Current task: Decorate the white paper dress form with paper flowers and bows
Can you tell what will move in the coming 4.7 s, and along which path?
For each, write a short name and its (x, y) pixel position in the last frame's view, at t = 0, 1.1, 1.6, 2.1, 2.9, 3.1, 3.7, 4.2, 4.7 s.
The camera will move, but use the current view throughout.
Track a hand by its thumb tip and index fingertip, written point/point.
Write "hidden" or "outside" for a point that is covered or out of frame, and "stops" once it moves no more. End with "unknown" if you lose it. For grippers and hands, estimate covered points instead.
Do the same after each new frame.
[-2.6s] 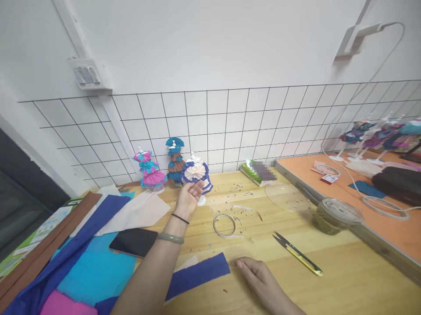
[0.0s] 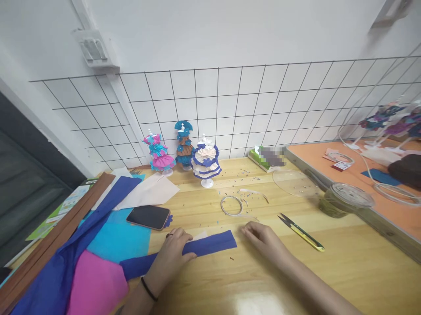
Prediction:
blue paper strip: (194, 248) (194, 248) (194, 248) (194, 248) (197, 246) (199, 236) (198, 237) (196, 249) (192, 253)
coil of silver wire: (231, 206) (238, 166) (231, 169) stops
left hand: (194, 253)/(194, 243) (196, 248)/(195, 233) (194, 246)/(195, 232) (194, 248)/(194, 236) (196, 245)/(193, 241) (194, 243)/(197, 234) (184, 234)/(186, 220) (164, 218)/(164, 216) (183, 200)/(183, 197)
right hand: (243, 228)/(249, 239) (238, 172)/(239, 170) (242, 177)/(241, 175) (255, 193)/(249, 187) (226, 234)/(226, 234) (230, 227)/(229, 225) (240, 224)/(235, 215) (240, 223)/(235, 217) (235, 226)/(226, 223)

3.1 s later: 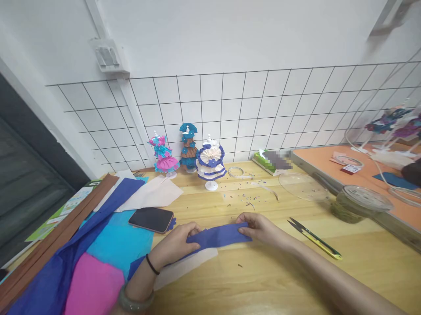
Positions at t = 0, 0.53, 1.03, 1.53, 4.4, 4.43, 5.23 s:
blue paper strip: (205, 239) (204, 240) (201, 254) (196, 257) (203, 250) stops
left hand: (199, 246)/(203, 237) (189, 236)/(191, 222) (168, 219)/(168, 217) (188, 200)/(188, 197) (216, 137)/(209, 140) (217, 136)/(209, 140) (193, 141)/(192, 150)
right hand: (238, 230)/(236, 228) (248, 227)/(242, 218) (248, 227)/(243, 220) (243, 229)/(233, 226) unknown

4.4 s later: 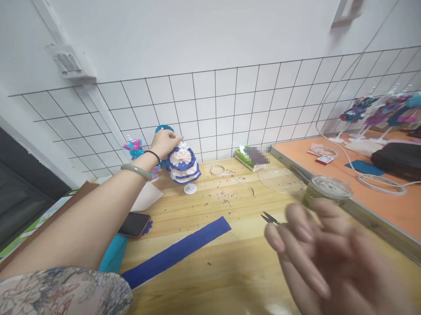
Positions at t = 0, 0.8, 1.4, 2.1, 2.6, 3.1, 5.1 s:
black smartphone: (134, 224) (134, 224) (134, 224) (134, 224) (134, 224) (134, 224) (118, 239)
left hand: (184, 138)/(178, 142) (155, 144)/(159, 153) (121, 221)/(124, 225) (128, 242)/(132, 241) (138, 237)/(141, 237) (136, 237)/(140, 236) (142, 220)/(152, 204)

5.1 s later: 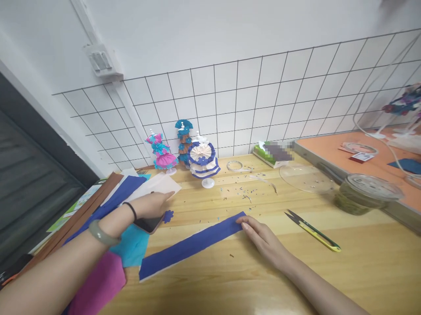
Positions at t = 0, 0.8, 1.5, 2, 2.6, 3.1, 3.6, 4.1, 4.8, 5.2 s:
left hand: (166, 208)/(174, 194) (203, 129)/(197, 135) (200, 133)/(196, 136) (202, 133)/(201, 134) (203, 133)/(203, 134) (204, 134)/(204, 134) (205, 134)/(205, 136) (206, 134)/(203, 135) (199, 133)/(195, 135) (196, 133)/(193, 135)

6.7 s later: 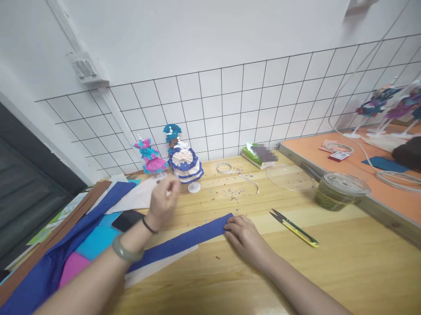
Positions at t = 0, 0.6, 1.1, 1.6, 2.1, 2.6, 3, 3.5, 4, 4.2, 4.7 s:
blue paper strip: (182, 242) (208, 233) (203, 226) (198, 213) (186, 212) (186, 212) (187, 213) (187, 213) (186, 211) (190, 212) (189, 213)
pale cream paper strip: (158, 266) (158, 266) (158, 266) (158, 266) (158, 266) (175, 249) (168, 257) (129, 235) (115, 256) stops
left hand: (178, 182)/(181, 184) (210, 234)/(207, 231) (205, 235)/(208, 219) (163, 198)/(169, 196) (160, 202)/(155, 189) (174, 252)/(175, 255) (159, 251)/(160, 262) (117, 232)/(124, 235) (216, 257)/(210, 235) (203, 242)/(203, 244) (201, 242)/(202, 247)
right hand: (227, 232)/(223, 232) (236, 217)/(234, 212) (236, 215)/(238, 214) (232, 234)/(216, 229) (214, 238)/(204, 235) (213, 238)/(204, 236) (213, 237)/(205, 237) (211, 240)/(203, 240) (210, 239)/(203, 240) (209, 238)/(204, 238) (207, 241)/(204, 237)

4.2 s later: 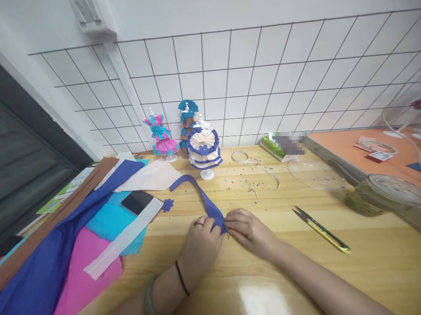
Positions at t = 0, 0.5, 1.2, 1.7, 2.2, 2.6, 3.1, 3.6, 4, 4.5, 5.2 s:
blue paper strip: (207, 200) (206, 201) (203, 199) (202, 199) stops
left hand: (221, 233)/(220, 235) (219, 233)/(218, 237) (221, 232)/(220, 235) (218, 232)/(217, 238) (219, 236)/(216, 244) (216, 229)/(213, 237) (217, 231)/(214, 238) stops
right hand: (229, 231)/(222, 230) (227, 234)/(223, 228) (228, 229)/(218, 219) (228, 229)/(219, 214) (227, 229)/(219, 215) (232, 228)/(224, 210) (229, 233)/(220, 213) (226, 231)/(216, 216) (226, 230)/(218, 215) (228, 230)/(219, 215) (230, 229)/(221, 212)

